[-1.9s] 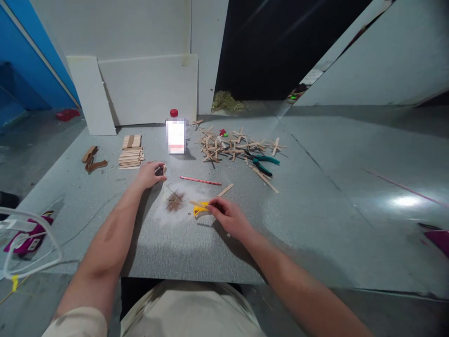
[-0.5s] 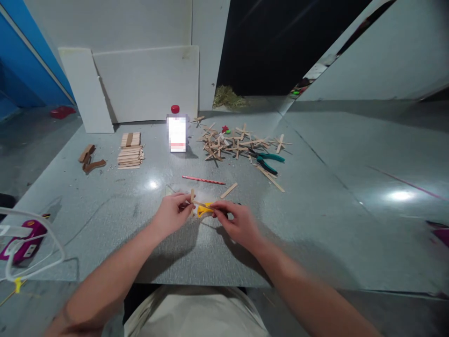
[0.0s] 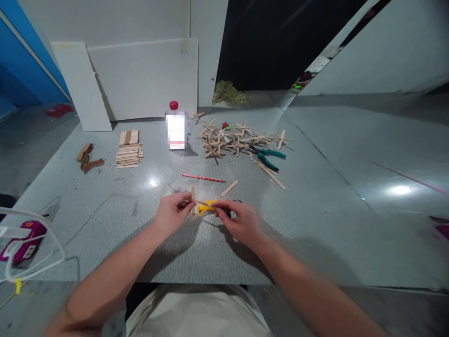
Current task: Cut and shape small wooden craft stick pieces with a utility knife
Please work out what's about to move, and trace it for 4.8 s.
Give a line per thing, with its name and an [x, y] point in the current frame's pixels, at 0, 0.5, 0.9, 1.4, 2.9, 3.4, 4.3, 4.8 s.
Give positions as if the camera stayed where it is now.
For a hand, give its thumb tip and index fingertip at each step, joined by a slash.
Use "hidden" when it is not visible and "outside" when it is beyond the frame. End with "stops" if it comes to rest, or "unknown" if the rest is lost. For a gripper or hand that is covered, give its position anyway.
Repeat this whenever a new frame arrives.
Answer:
notched wooden craft stick: [193, 199] [199, 201] [201, 206] stops
left hand: [196, 203]/[194, 197] [198, 205]/[197, 200] stops

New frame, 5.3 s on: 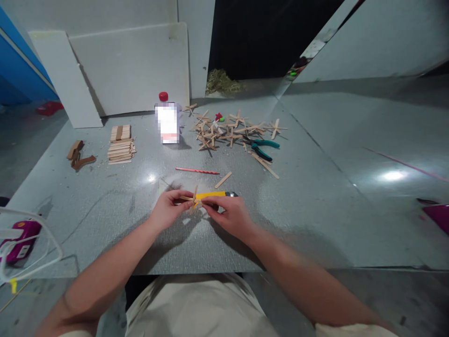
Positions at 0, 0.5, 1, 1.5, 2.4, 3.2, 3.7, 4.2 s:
notched wooden craft stick: [194, 198] [193, 198] [193, 197] [181, 189] [158, 167] stops
notched wooden craft stick: [191, 199] [191, 201] [191, 200] [179, 188] [160, 165] stops
plain wooden craft stick: [223, 179] [223, 179] [223, 179] [223, 179] [223, 179] [222, 179] [221, 181] [201, 202]
left hand: [191, 198]/[193, 195] [190, 198]/[191, 194] [190, 198]/[191, 195] [180, 187]/[179, 183] [155, 160]/[150, 156] [181, 193]/[180, 184] [186, 197]/[185, 189] [196, 205]/[196, 198]
right hand: [205, 205]/[198, 205] [204, 206]/[198, 204] [204, 206]/[198, 204] [205, 204]/[199, 195] [214, 192]/[209, 188] [223, 180]/[224, 173] [225, 179]/[227, 171] [205, 202]/[203, 205]

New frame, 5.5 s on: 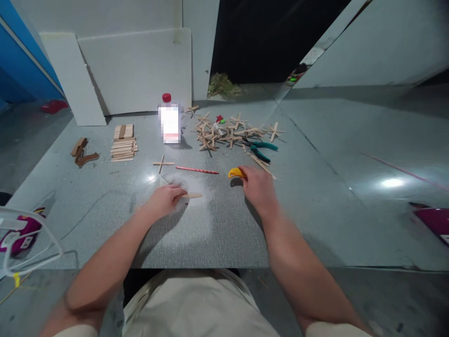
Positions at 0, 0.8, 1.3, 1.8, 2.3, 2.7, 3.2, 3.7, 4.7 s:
plain wooden craft stick: [192, 196] [197, 194] [197, 194] [209, 212] [197, 207] [194, 202] stops
yellow utility knife: [240, 172] [249, 172] stops
red pencil: [197, 170] [197, 172] [213, 194] [217, 221] [216, 211] [213, 207] [212, 202] stops
thin gray metal strip: [184, 210] [184, 210] [184, 210] [184, 210] [198, 203] [200, 189] [195, 179] [192, 173] [192, 172]
left hand: [187, 201]/[186, 194] [175, 197]/[174, 187] [157, 202]/[170, 193] [158, 216]/[171, 205] [174, 211]/[191, 204] [185, 204]/[196, 198] [191, 208]/[198, 198] [195, 210]/[193, 200] [194, 205]/[195, 196]
right hand: [244, 176]/[236, 169] [200, 179]/[201, 170] [209, 190]/[210, 190] [209, 210]/[203, 212] [203, 212]/[196, 205] [202, 204]/[196, 201] [204, 206]/[196, 202] [206, 207]/[199, 205] [206, 207]/[199, 205]

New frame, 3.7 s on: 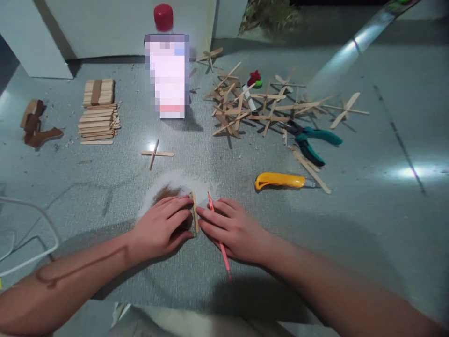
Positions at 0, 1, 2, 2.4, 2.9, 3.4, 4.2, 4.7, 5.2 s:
red pencil: [220, 239] [221, 239] [221, 237] [248, 221] [221, 238] [223, 235] stops
thin gray metal strip: [192, 208] [193, 206] [191, 196] stops
left hand: [193, 233]/[191, 216] [192, 227]/[194, 212] stops
right hand: [209, 230]/[199, 224] [210, 229]/[199, 224] [211, 231]/[200, 225] [229, 215]/[209, 211] [208, 225]/[198, 222] stops

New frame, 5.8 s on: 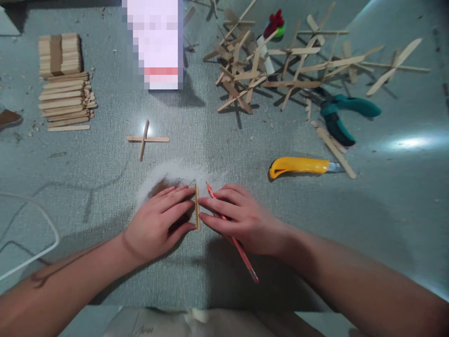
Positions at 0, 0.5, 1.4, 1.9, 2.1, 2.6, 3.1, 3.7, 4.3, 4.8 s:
red pencil: [232, 235] [232, 235] [232, 235] [232, 234] [232, 234] [232, 235] [232, 234] [272, 227] [263, 231] [262, 232]
right hand: [214, 220]/[202, 218] [213, 219]/[202, 219] [212, 220]/[201, 218] [213, 219]/[202, 218] [213, 219]/[202, 219] [214, 219]/[203, 218] [214, 219]/[202, 219] [230, 207]/[218, 216] [213, 211]/[223, 222] [213, 211]/[223, 221]

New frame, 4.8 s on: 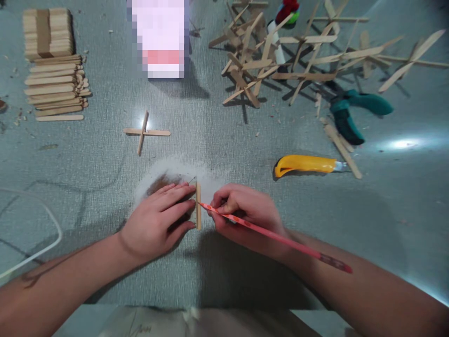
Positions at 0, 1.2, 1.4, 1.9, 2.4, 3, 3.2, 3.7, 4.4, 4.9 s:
red pencil: [267, 233] [268, 231] [267, 230] [269, 231] [269, 234] [266, 228] [267, 230] [246, 243] [237, 241] [238, 246]
thin gray metal strip: [196, 200] [196, 199] [196, 199] [196, 200] [196, 200] [195, 200] [196, 200] [193, 200] [181, 226] [198, 243]
left hand: [194, 221]/[194, 205] [195, 221]/[196, 205] [194, 220]/[195, 204] [195, 222]/[196, 205] [194, 222]/[195, 205] [195, 222]/[196, 205] [194, 221]/[195, 205] [193, 224]/[194, 206] [178, 236]/[173, 220] [177, 260]/[189, 232]
right hand: [215, 210]/[225, 221] [215, 209]/[228, 221] [214, 208]/[227, 220] [214, 212]/[229, 224] [215, 214]/[229, 227] [213, 208]/[229, 220] [214, 209]/[229, 222] [217, 209]/[206, 210] [215, 208]/[205, 208] [213, 212]/[201, 209]

